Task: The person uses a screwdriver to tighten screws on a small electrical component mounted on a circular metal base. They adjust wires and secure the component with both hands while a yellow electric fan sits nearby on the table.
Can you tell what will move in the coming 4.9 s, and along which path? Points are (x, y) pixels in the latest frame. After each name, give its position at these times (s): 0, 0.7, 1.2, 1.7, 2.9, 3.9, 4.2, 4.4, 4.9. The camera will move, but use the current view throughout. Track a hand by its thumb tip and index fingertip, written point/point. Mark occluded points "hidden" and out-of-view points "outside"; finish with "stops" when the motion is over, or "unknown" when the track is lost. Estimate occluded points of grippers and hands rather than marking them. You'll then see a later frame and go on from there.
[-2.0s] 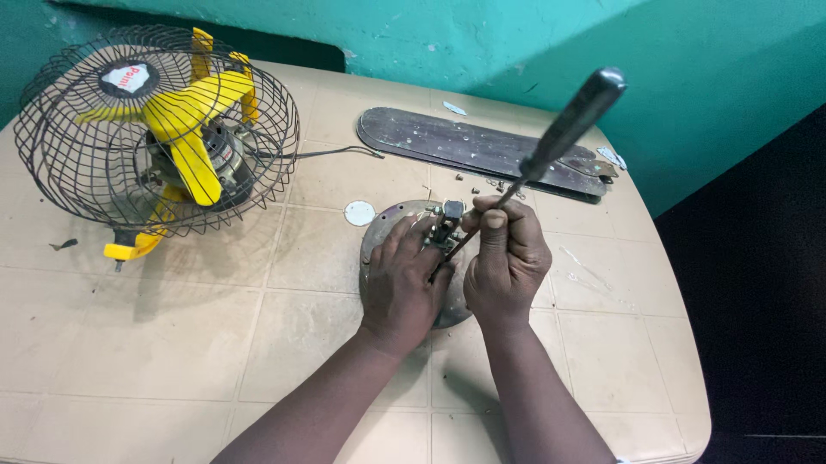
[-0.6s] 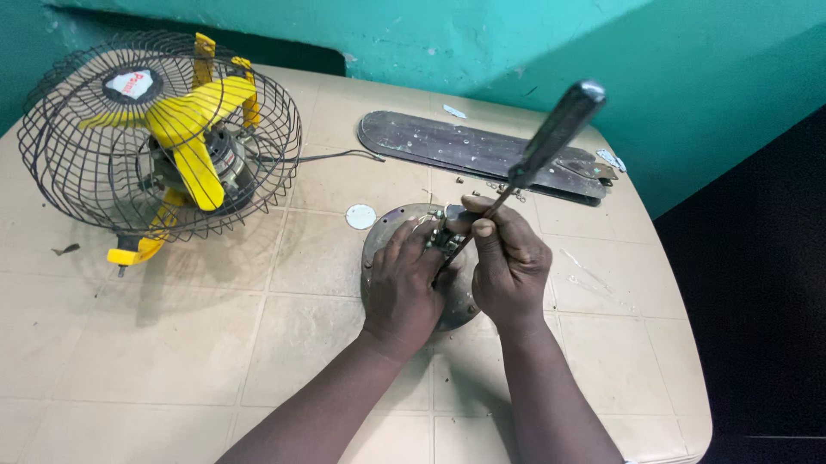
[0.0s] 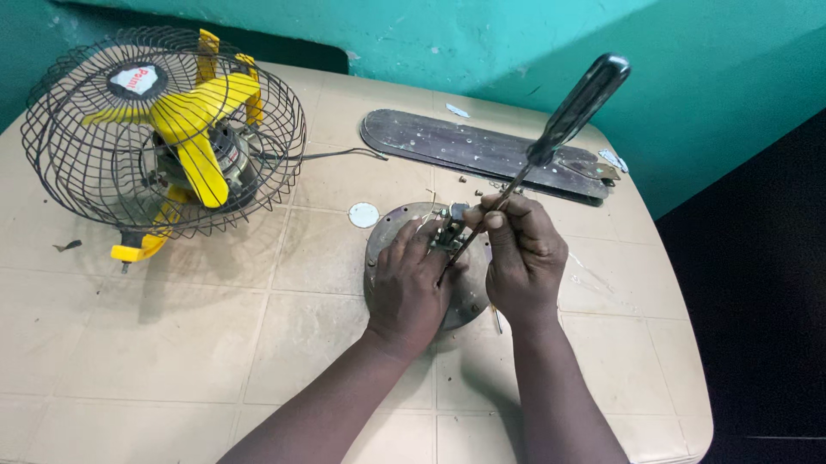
long dark-handled screwdriver: (529, 165) (537, 163) (552, 172) (504, 188) (598, 157) (486, 168) (494, 196) (512, 167) (590, 183)
left hand: (457, 269)/(450, 243) (458, 271)/(449, 250) (459, 271)/(449, 256) (458, 267)/(450, 242) (412, 240)/(423, 215) (408, 260)/(373, 229) (372, 222)/(337, 194) (376, 235)/(365, 221) (434, 284)/(407, 235)
right hand: (491, 217)/(489, 203) (494, 212)/(488, 195) (499, 215)/(492, 189) (474, 231)/(465, 202) (543, 205)/(531, 190) (486, 213)/(485, 224) (503, 229)/(503, 244) (511, 205)/(502, 217) (555, 212)/(522, 206)

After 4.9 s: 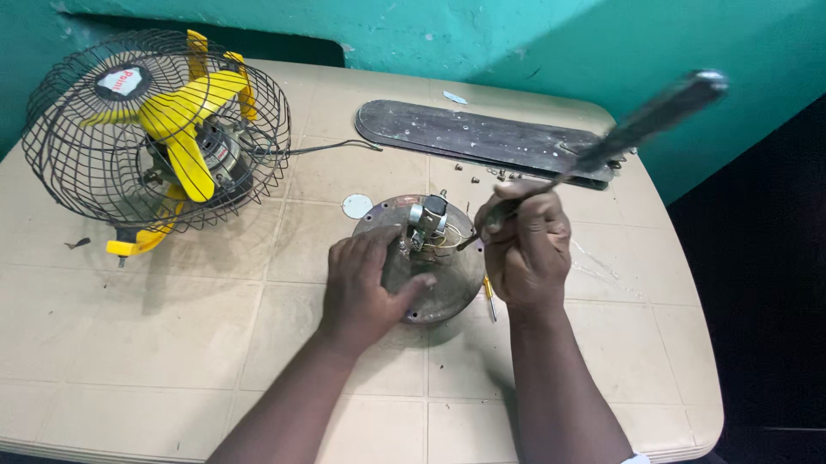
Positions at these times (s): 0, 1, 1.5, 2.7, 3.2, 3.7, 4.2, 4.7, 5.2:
long dark-handled screwdriver: (574, 170) (549, 186) (558, 178) (556, 186) (551, 183) (513, 191) (490, 182) (538, 171) (509, 173)
left hand: (427, 278)/(397, 230) (440, 276)/(430, 265) (444, 273)/(430, 265) (440, 277)/(429, 260) (444, 275)/(430, 266) (440, 270)/(432, 267) (440, 268)/(436, 261) (441, 268)/(432, 266) (439, 268)/(430, 267)
right hand: (540, 202)/(507, 196) (518, 214)/(487, 214) (528, 206)/(495, 204) (524, 215)/(492, 213) (517, 214)/(489, 208) (489, 222)/(462, 213) (471, 219)/(449, 209) (502, 213)/(483, 196) (486, 216)/(469, 200)

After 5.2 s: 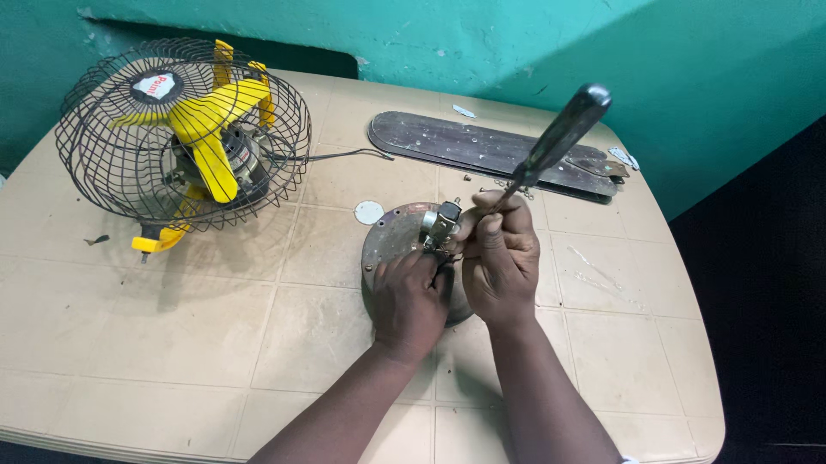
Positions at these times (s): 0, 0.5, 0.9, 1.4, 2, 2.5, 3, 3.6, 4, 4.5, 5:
long dark-handled screwdriver: (519, 182) (531, 168) (534, 178) (517, 182) (534, 183) (539, 162) (521, 166) (549, 169) (549, 160) (503, 189) (553, 165)
right hand: (496, 222)/(480, 206) (501, 213)/(478, 206) (496, 218)/(488, 213) (476, 224)/(482, 212) (483, 216)/(490, 200) (492, 210)/(500, 197) (481, 216)/(482, 197) (483, 212)/(490, 186) (491, 206)/(487, 178) (469, 230)/(460, 217) (507, 213)/(493, 196)

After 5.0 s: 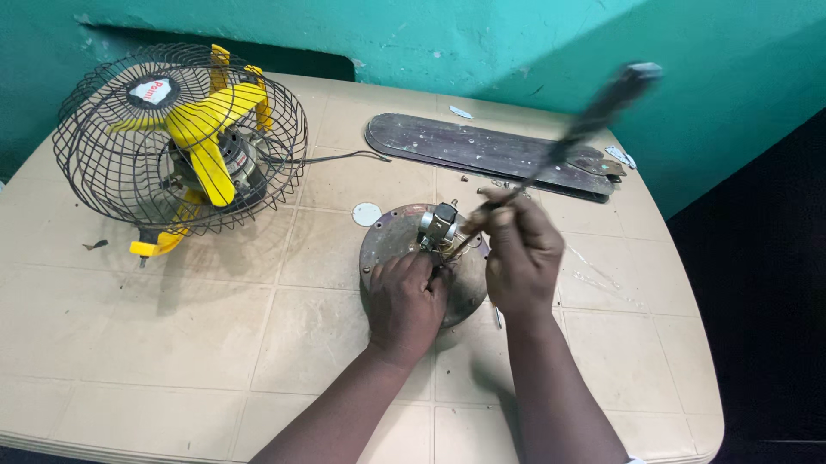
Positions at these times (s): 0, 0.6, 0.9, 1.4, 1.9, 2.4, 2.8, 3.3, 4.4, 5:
long dark-handled screwdriver: (547, 162) (487, 163) (454, 176) (448, 186) (427, 218) (544, 147) (586, 167) (566, 174) (560, 171) (551, 170)
left hand: (443, 277)/(434, 271) (421, 271)/(416, 263) (448, 302)/(406, 234) (421, 273)/(388, 224) (430, 292)/(389, 226) (433, 280)/(394, 231) (452, 297)/(442, 266) (453, 288)/(439, 265) (451, 274)/(440, 257) (449, 272)/(445, 253)
right hand: (503, 211)/(489, 195) (479, 211)/(476, 215) (461, 224)/(458, 231) (462, 233)/(459, 239) (456, 258)/(451, 262) (527, 202)/(505, 208) (519, 206)/(505, 200) (498, 210)/(494, 207) (498, 211)/(489, 207) (497, 207)/(483, 194)

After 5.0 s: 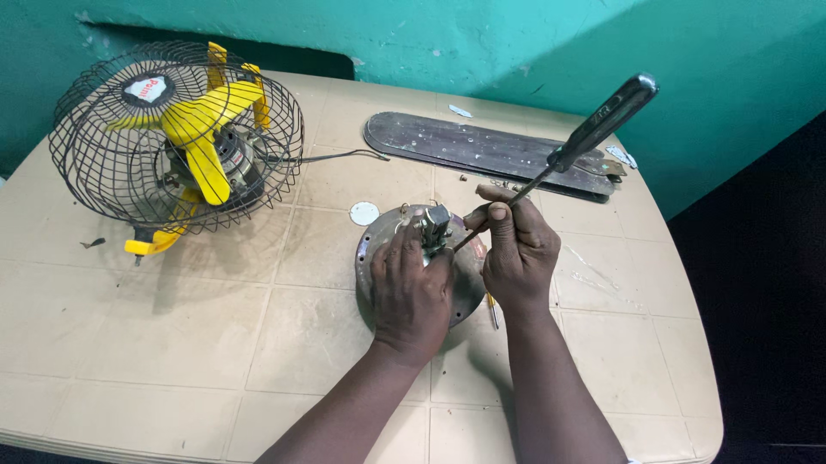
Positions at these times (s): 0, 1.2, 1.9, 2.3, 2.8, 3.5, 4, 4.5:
long dark-handled screwdriver: (551, 168) (542, 169) (537, 157) (552, 174) (581, 179) (554, 151) (545, 168) (515, 180)
right hand: (497, 205)/(483, 192) (505, 210)/(490, 206) (504, 199)/(486, 200) (526, 205)/(498, 211) (552, 198)/(513, 215) (495, 202)/(484, 184) (485, 212)/(477, 209) (468, 218)/(456, 210)

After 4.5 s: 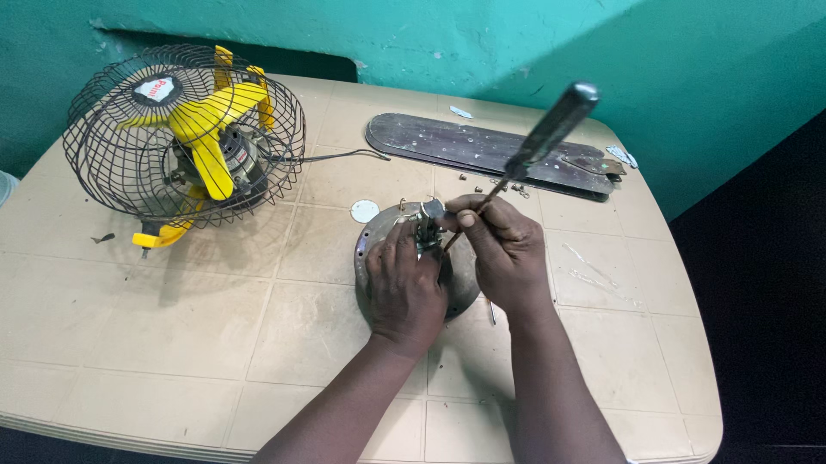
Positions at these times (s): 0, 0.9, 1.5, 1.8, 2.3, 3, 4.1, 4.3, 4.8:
long dark-handled screwdriver: (507, 178) (495, 178) (527, 151) (576, 135) (562, 147) (565, 141) (590, 198) (588, 195) (532, 208)
round metal motor base with capacitor: (419, 264) (420, 265) (419, 266) (422, 262) (421, 264) (427, 263) (424, 263) (425, 262) (441, 287)
left hand: (435, 264)/(429, 256) (446, 263)/(435, 241) (445, 264)/(431, 253) (389, 256)/(379, 244) (403, 259)/(381, 229) (370, 240)/(368, 225) (365, 231)/(364, 218) (363, 232)/(363, 218) (563, 181)/(526, 103)
right hand: (463, 215)/(451, 208) (461, 225)/(456, 209) (485, 208)/(477, 185) (522, 196)/(516, 170) (502, 201)/(495, 183) (531, 201)/(521, 190) (533, 238)/(534, 226) (528, 237)/(528, 228) (502, 247)/(495, 242)

